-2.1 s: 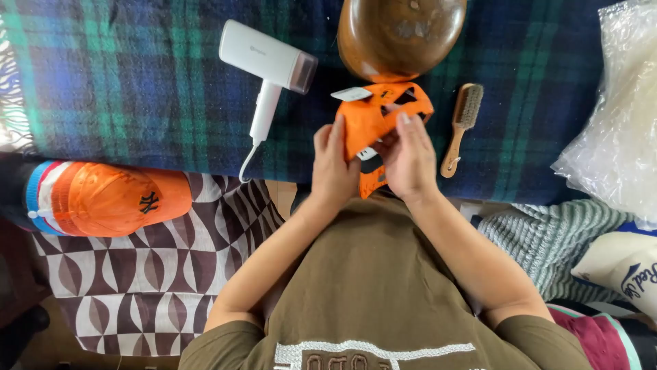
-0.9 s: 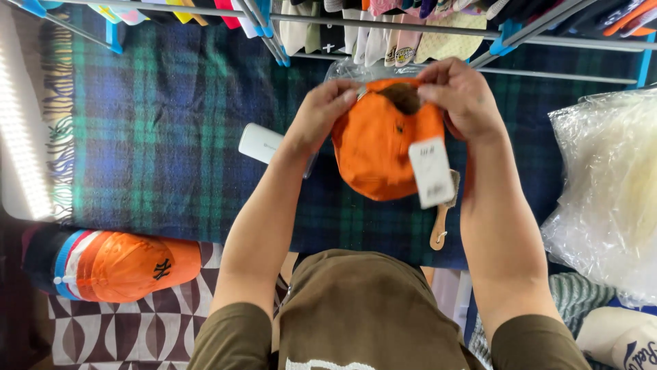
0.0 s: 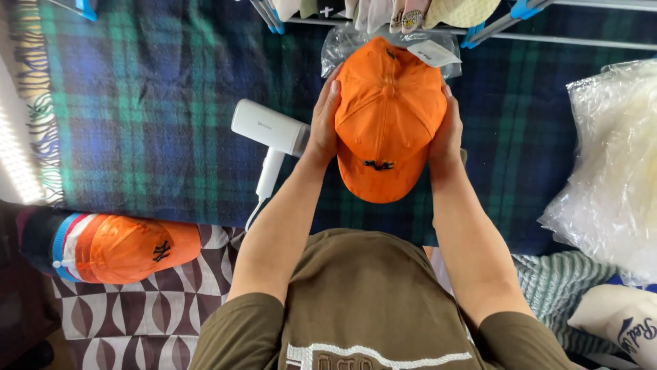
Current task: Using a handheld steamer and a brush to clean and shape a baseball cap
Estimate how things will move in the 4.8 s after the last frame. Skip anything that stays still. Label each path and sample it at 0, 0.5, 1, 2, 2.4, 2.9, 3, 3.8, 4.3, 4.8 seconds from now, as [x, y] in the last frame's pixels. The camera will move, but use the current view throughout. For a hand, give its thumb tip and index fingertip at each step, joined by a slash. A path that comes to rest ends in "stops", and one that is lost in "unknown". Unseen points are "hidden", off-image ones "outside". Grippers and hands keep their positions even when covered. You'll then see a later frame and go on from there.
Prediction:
orange baseball cap with white tag: [388, 115] [382, 158] [379, 159] [374, 162] [374, 157] [373, 160] [374, 158] [378, 157] [377, 160] [374, 154]
wooden brush: [463, 159] [463, 159] [463, 159] [463, 159] [463, 159] [463, 159] [463, 159] [463, 159] [463, 159] [452, 171]
left hand: [336, 83]/[342, 64] [332, 130]/[333, 105] [326, 126]/[339, 114] [327, 149]/[326, 124] [383, 106]/[397, 93] [382, 98]/[391, 91] [379, 92]/[390, 93] [333, 126]/[342, 107] [358, 104]/[370, 97] [316, 175]/[310, 161]
right hand: [449, 117]/[432, 103] [437, 133]/[431, 108] [440, 134]/[424, 116] [444, 159]/[448, 136] [420, 119]/[411, 99] [416, 112]/[403, 96] [417, 111]/[404, 96] [434, 124]/[417, 111] [426, 111]/[405, 114] [431, 195]/[463, 181]

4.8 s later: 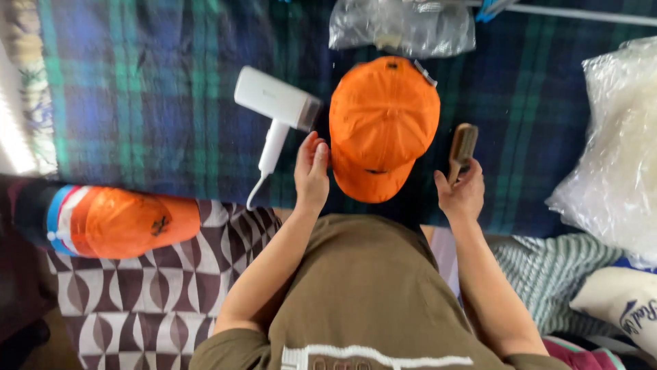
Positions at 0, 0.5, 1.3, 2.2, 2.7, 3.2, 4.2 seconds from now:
wooden brush: [461, 150] [472, 128] [360, 73] [356, 91] [328, 62] [314, 113] [320, 129]
left hand: [322, 147]/[315, 134] [341, 168]/[344, 166] [339, 168]/[344, 171] [360, 132]/[355, 95] [333, 87]/[319, 66] [317, 127]/[307, 111] [322, 148]/[312, 122]
right hand: [437, 175]/[471, 161] [473, 152]/[478, 149] [411, 88]/[413, 97] [409, 158]/[413, 148] [452, 123]/[449, 123] [451, 121]/[444, 122] [445, 130]/[435, 114]

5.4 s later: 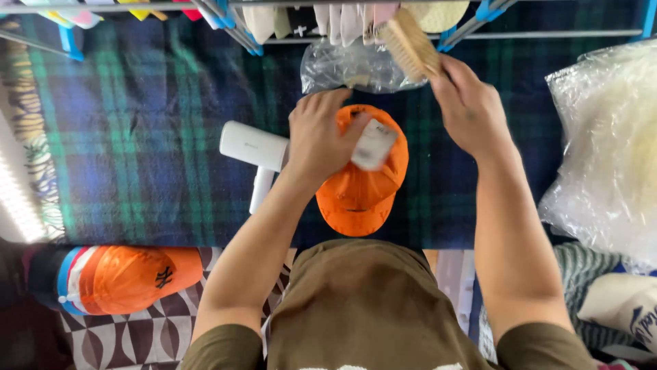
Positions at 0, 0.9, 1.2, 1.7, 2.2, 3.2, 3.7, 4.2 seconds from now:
orange baseball cap with white tag: [363, 177] [373, 161] [374, 167] [368, 174] [367, 175] [359, 177] [363, 161] [360, 158]
wooden brush: [415, 49] [415, 118] [407, 123] [421, 149] [412, 173] [429, 158] [361, 227] [312, 219]
left hand: [366, 115]/[349, 92] [360, 139]/[357, 116] [357, 137]/[350, 114] [351, 136]/[348, 113] [351, 133]/[342, 111] [319, 151]/[306, 126] [324, 197]/[327, 188] [296, 197]/[316, 203]
right hand: [436, 74]/[432, 61] [437, 130]/[430, 124] [429, 147]/[421, 131] [430, 176]/[428, 157] [417, 194]/[416, 184] [432, 189]/[432, 174] [385, 249]/[384, 229] [335, 235]/[334, 224]

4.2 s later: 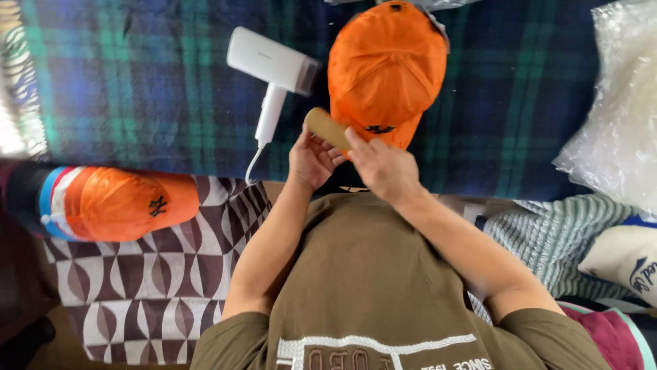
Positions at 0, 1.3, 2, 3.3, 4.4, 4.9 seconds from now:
orange baseball cap with white tag: [386, 78] [384, 85] [384, 88] [387, 83] [375, 55] [375, 55]
wooden brush: [332, 132] [455, 100] [461, 58] [414, 151] [382, 105] [323, 76]
left hand: [309, 124]/[330, 132] [332, 131]/[338, 130] [333, 132]/[338, 132] [333, 137]/[339, 138] [383, 132]/[372, 98] [321, 97]/[310, 78]
right hand: [355, 152]/[354, 140] [453, 126]/[437, 135] [467, 81]/[448, 95] [426, 165]/[439, 158] [374, 158]/[382, 136] [449, 108]/[447, 105]

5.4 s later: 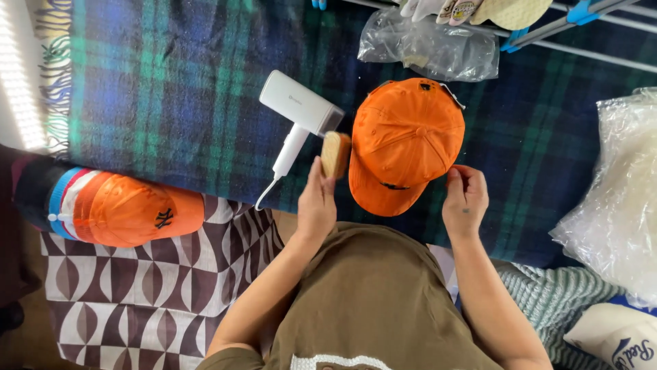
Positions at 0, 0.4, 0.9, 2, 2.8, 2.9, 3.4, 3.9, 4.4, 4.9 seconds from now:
orange baseball cap with white tag: [406, 144] [406, 144] [406, 144] [414, 156] [405, 164] [398, 171] [414, 131] [404, 160] [408, 134] [409, 136]
wooden brush: [334, 157] [453, 155] [494, 141] [494, 88] [507, 82] [496, 87] [503, 90] [522, 62] [511, 88] [508, 89]
white handheld steamer: [300, 109] [300, 109] [302, 108] [460, 82] [486, 92] [481, 103] [403, 10] [487, 79] [350, 41] [322, 66]
left hand: [334, 178]/[319, 155] [424, 186]/[423, 155] [309, 144]/[293, 129] [432, 109]/[408, 75] [423, 105]/[418, 81] [419, 115]/[413, 81] [380, 36]/[363, 37] [431, 102]/[417, 74] [335, 67]/[326, 74] [323, 95]/[316, 82]
right hand: [457, 171]/[455, 170] [408, 188]/[417, 155] [465, 177]/[469, 159] [468, 112]/[474, 122] [484, 117]/[474, 130] [473, 119]/[467, 129] [474, 107]/[474, 108] [477, 109]/[480, 117] [475, 106]/[476, 104] [475, 107]/[475, 105]

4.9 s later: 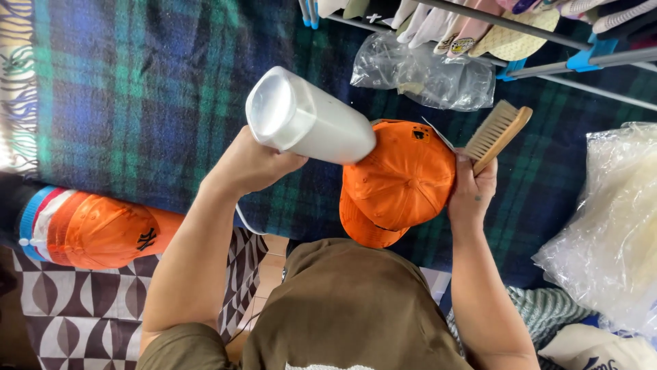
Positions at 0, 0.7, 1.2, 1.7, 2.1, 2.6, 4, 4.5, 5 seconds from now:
orange baseball cap with white tag: [396, 181] [392, 194] [415, 193] [399, 183] [398, 179] [391, 181] stops
wooden brush: [497, 139] [498, 130] [495, 135] [500, 136] [498, 129] [386, 114] [491, 131] [398, 196] [385, 93]
white handheld steamer: [308, 120] [461, 129] [373, 184] [303, 179] [301, 156] [276, 177] [305, 177] [292, 146] [265, 182]
left hand: [308, 151]/[301, 130] [443, 173]/[401, 137] [356, 209]/[338, 171] [309, 201]/[308, 203] [302, 181]/[298, 180] [285, 203]/[217, 159] [308, 205]/[308, 186] [291, 177]/[280, 182] [274, 208]/[253, 173]
right hand: [463, 153]/[464, 151] [462, 155]/[466, 175] [463, 149]/[466, 160] [460, 150]/[464, 156] [473, 151]/[481, 155] [413, 120]/[409, 105] [502, 156]/[508, 148] [443, 205]/[426, 189] [410, 92]/[408, 89]

